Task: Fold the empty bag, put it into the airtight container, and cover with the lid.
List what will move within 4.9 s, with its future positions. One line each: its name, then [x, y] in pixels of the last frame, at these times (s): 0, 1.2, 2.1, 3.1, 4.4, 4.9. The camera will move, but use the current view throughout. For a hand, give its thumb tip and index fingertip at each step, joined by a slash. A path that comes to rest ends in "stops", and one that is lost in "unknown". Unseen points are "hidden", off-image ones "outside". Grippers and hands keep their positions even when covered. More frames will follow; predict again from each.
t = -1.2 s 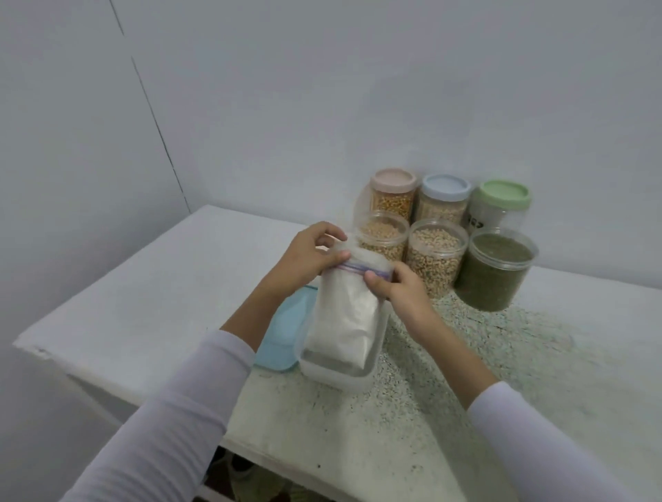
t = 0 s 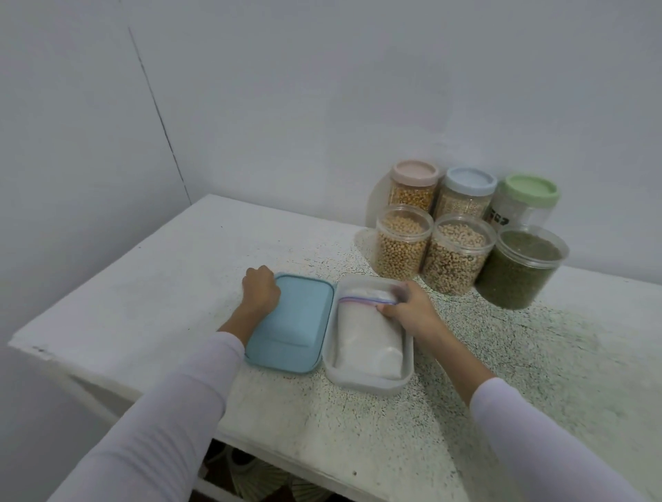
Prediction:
translucent rectangular container: [368, 337] [366, 349] [365, 354] hidden [336, 287] [459, 311]
light blue rectangular lid: [291, 323] [368, 309] [367, 320] [357, 318] [334, 255] [380, 223]
left hand: [262, 282]/[267, 288] [330, 339]/[332, 330] [338, 282]/[340, 272] [344, 230]/[348, 261] [329, 252]/[312, 273] [353, 229]/[342, 228]
right hand: [377, 307]/[389, 289] [403, 267]/[389, 281] [385, 294]/[393, 280] [378, 243]/[390, 259] [340, 251]/[349, 263] [399, 228]/[405, 228]

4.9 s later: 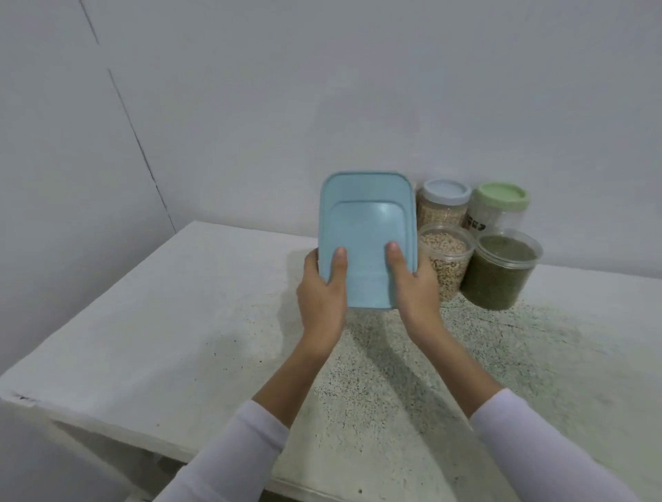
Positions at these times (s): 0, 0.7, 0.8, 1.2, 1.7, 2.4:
translucent rectangular container: [444, 317] [621, 340] [624, 348] [618, 341] hidden hidden
light blue rectangular lid: [368, 239] [625, 311] [625, 322] [618, 313] [590, 283] [577, 261]
left hand: [343, 246]/[333, 246] [576, 301]/[566, 296] [579, 312]/[569, 307] [600, 319]/[574, 298] [577, 313]/[588, 279] [573, 296]/[576, 258]
right hand: [387, 242]/[392, 241] outside outside [634, 339]/[645, 305] [598, 324]/[583, 298] [580, 311]/[566, 286]

